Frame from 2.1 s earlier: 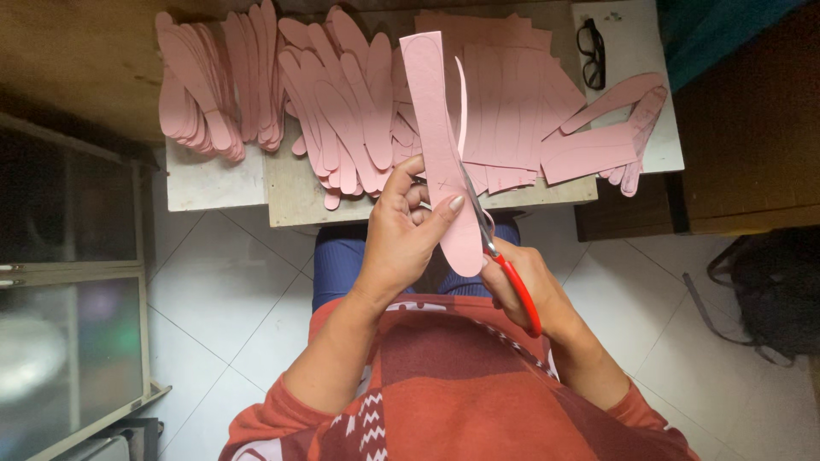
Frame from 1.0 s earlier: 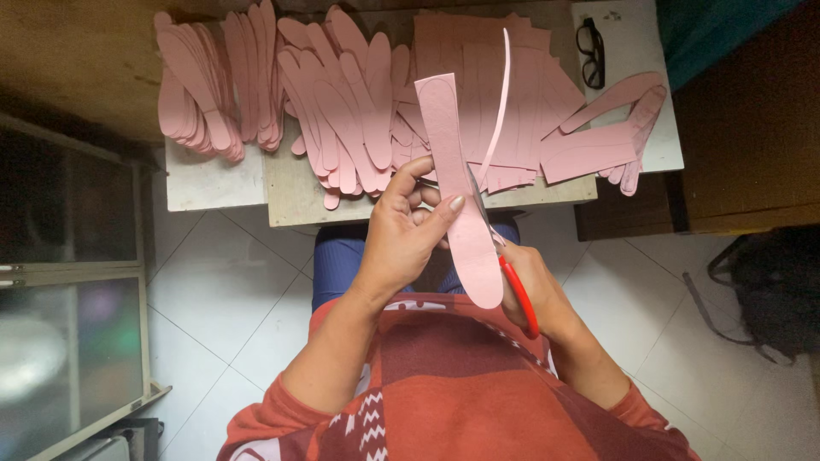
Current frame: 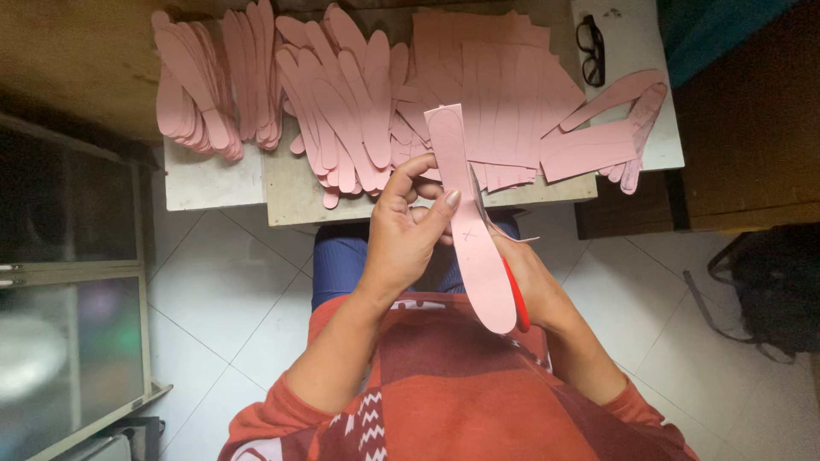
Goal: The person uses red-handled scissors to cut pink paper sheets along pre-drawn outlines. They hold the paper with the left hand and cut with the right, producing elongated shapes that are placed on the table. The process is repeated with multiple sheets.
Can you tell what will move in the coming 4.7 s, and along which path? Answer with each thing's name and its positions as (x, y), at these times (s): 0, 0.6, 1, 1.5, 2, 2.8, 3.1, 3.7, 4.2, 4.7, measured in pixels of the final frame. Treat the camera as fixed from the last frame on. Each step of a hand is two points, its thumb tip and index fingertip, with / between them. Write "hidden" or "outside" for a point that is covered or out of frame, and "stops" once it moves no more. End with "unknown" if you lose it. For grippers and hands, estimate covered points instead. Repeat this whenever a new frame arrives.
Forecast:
red-handled scissors: (505, 266) (486, 216) (474, 200) (473, 197) (470, 207) (497, 244) (496, 245) (498, 236) (500, 230) (499, 238)
pink insole-shaped paper cutout: (466, 223) (469, 221) (478, 249) (480, 257) (473, 258) (494, 289) (486, 288) (472, 294) (462, 292) (412, 287)
left hand: (455, 199)/(440, 159) (453, 197)/(441, 161) (448, 187)/(431, 157) (450, 192)/(437, 163) (442, 181)/(432, 158) (465, 202)/(457, 177) (461, 201)/(455, 176) (471, 205)/(467, 191) (470, 202)/(470, 190) (458, 207)/(464, 195)
right hand: (467, 273)/(450, 229) (471, 266)/(461, 246) (445, 231)/(444, 210) (431, 220)/(419, 182) (467, 270)/(467, 261) (470, 265)/(459, 226) (477, 250)/(464, 235) (485, 242)/(472, 220) (497, 239)/(462, 212) (490, 245)/(492, 260)

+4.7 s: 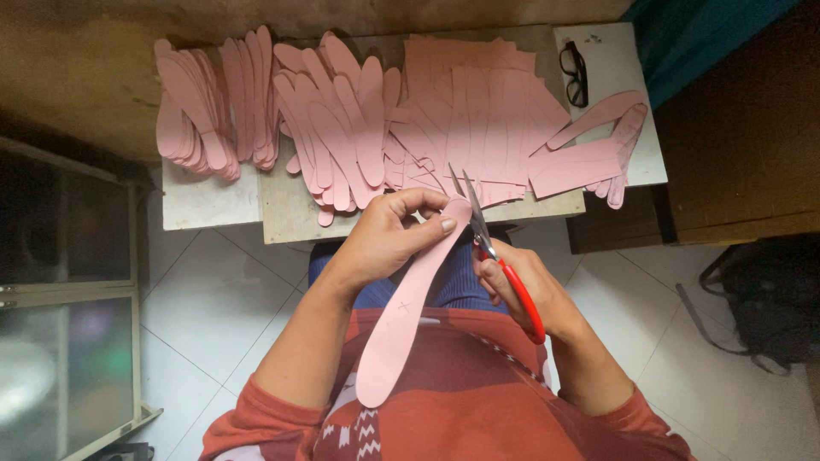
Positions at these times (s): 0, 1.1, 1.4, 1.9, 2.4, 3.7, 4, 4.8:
red-handled scissors: (491, 252) (490, 244) (494, 247) (491, 255) (485, 254) (471, 266) (470, 264) (500, 291)
pink insole-shaped paper cutout: (406, 302) (373, 221) (372, 224) (357, 208) (357, 169) (371, 140) (377, 133) (400, 115)
left hand: (450, 223)/(455, 212) (471, 205)/(469, 189) (470, 212)/(470, 194) (462, 214)/(464, 197) (458, 205)/(441, 177) (439, 225)/(427, 165) (427, 224)/(422, 172) (478, 161)/(439, 119)
right hand: (482, 260)/(484, 275) (487, 255)/(456, 246) (498, 263)/(458, 249) (497, 271)/(471, 280) (482, 267)/(466, 275) (466, 277)/(472, 294) (462, 274)/(476, 293) (486, 301)/(500, 309)

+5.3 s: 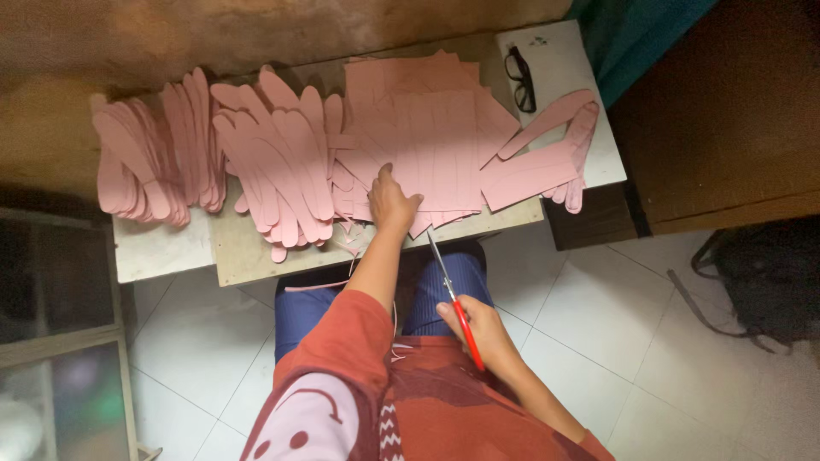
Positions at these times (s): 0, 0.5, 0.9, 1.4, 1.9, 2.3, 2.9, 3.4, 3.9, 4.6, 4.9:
red-handled scissors: (455, 301) (488, 225) (471, 204) (592, 180) (537, 200) (447, 181) (466, 181) (533, 216) (468, 276) (425, 312) (413, 317)
wide pink sheet with four outlines: (437, 150) (437, 150) (439, 161) (508, 97) (386, 148) (313, 193) (323, 204) (368, 192) (421, 189) stops
narrow pink sheet with X-marked outlines: hidden hidden hidden (427, 174) (427, 174) (427, 174) (428, 157) (457, 180) (440, 310) (256, 171) (291, 198)
left hand: (426, 192)/(385, 152) (419, 208)/(387, 172) (421, 208)/(390, 178) (410, 151)/(402, 133) (391, 217)/(376, 189) (333, 249)/(314, 237) (330, 254)/(303, 240) (368, 240)/(340, 217) (412, 317)/(417, 267) (308, 230)/(276, 198) (327, 259)/(308, 224)
right hand: (439, 306)/(457, 326) (463, 222)/(482, 227) (446, 205)/(479, 195) (546, 174)/(570, 183) (490, 205)/(509, 209) (417, 194)/(453, 181) (459, 184)/(472, 173) (493, 232)/(509, 226) (473, 294)/(474, 271) (407, 324)/(401, 305) (396, 331)/(390, 322)

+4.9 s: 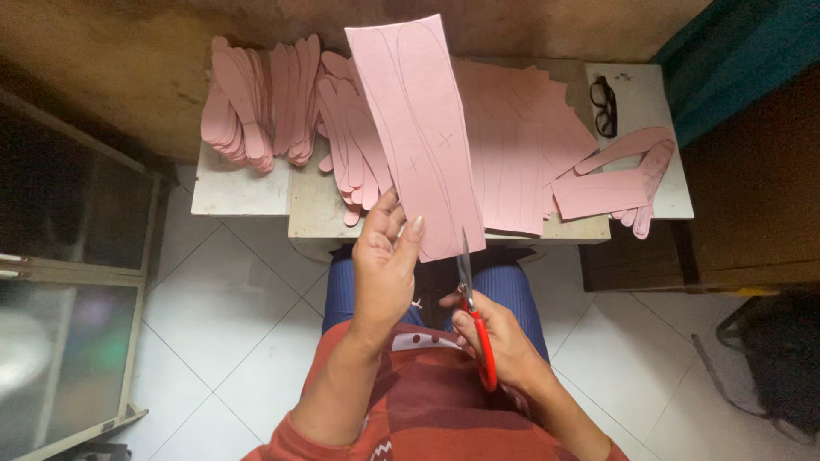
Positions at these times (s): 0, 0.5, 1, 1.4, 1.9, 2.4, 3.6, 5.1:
red-handled scissors: (470, 305) (471, 324) (486, 332) (487, 334) (483, 327) (487, 332) (494, 325) (491, 337)
narrow pink sheet with X-marked outlines: (420, 143) (419, 154) (447, 172) (446, 171) (436, 169) (446, 181) (474, 193) (447, 197)
left hand: (420, 219)/(407, 183) (438, 241)/(424, 211) (459, 261)/(445, 226) (458, 260)/(443, 226) (445, 252)/(434, 226) (455, 260)/(447, 232) (470, 270)/(467, 245) (438, 248)/(430, 216)
right hand: (453, 315)/(443, 307) (452, 348)/(449, 311) (476, 357)/(456, 322) (473, 340)/(476, 351) (469, 335)/(478, 354) (470, 343)/(460, 335) (482, 331)/(477, 341) (491, 354)/(472, 363)

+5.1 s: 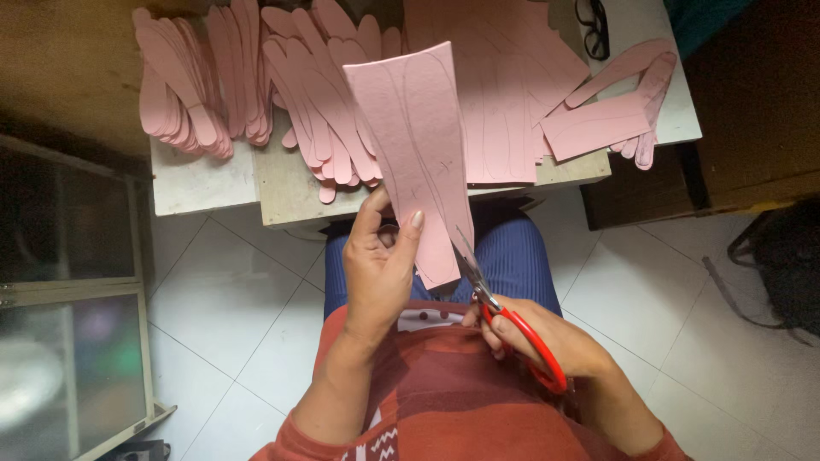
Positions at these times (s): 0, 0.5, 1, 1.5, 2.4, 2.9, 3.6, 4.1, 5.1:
red-handled scissors: (491, 301) (496, 298) (495, 297) (497, 293) (500, 296) (498, 296) (502, 302) (501, 301) (505, 291)
narrow pink sheet with X-marked outlines: (418, 160) (453, 198) (451, 194) (441, 191) (469, 232) (461, 225) (474, 266) (473, 265) (486, 286)
left hand: (421, 217)/(407, 183) (450, 248)/(442, 217) (450, 245)/(442, 210) (441, 232)/(432, 201) (457, 242)/(448, 206) (446, 230)/(438, 200) (457, 242)/(449, 213) (455, 237)/(448, 210) (462, 225)/(458, 209)
right hand: (492, 319)/(475, 329) (486, 310)/(474, 313) (482, 303)/(480, 318) (485, 298)/(491, 323) (483, 302)/(469, 298) (483, 296)/(475, 296) (474, 315)/(467, 293) (473, 308)/(468, 290) (477, 300)/(474, 288)

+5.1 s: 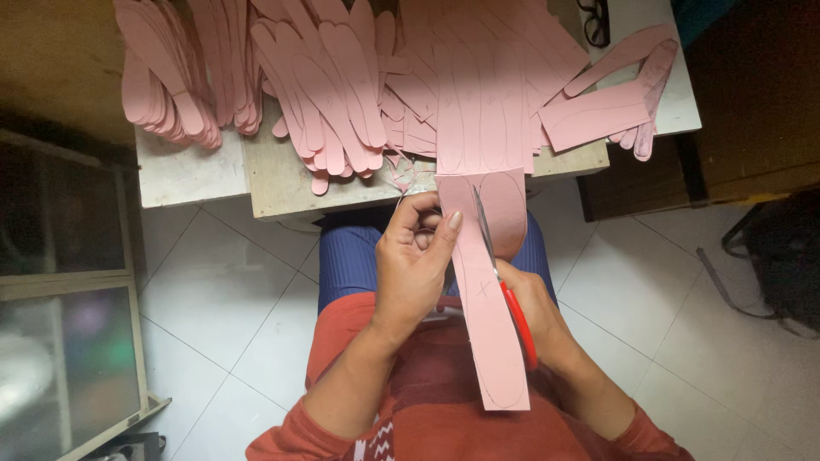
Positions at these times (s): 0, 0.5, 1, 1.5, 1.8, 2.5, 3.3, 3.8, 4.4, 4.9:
red-handled scissors: (501, 284) (503, 278) (501, 279) (503, 279) (502, 278) (498, 171) (471, 77) (472, 205) (488, 259) (491, 266)
narrow pink sheet with X-marked outlines: (482, 279) (484, 277) (485, 288) (484, 286) (485, 286) (485, 213) (434, 110) (420, 251) (428, 305) (413, 304)
left hand: (458, 217)/(453, 201) (455, 216)/(449, 196) (461, 224)/(460, 197) (462, 222)/(460, 195) (463, 219)/(462, 193) (472, 127)/(460, 92) (427, 25)/(426, 5) (441, 173)/(445, 146) (454, 220)/(455, 187) (448, 228)/(454, 200)
right hand: (473, 293)/(470, 281) (477, 292)/(473, 282) (477, 297)/(470, 268) (475, 296)/(473, 277) (475, 288)/(475, 281) (479, 181)/(474, 173) (459, 79)/(460, 116) (458, 223)/(441, 184) (477, 272)/(462, 259) (481, 282)/(481, 284)

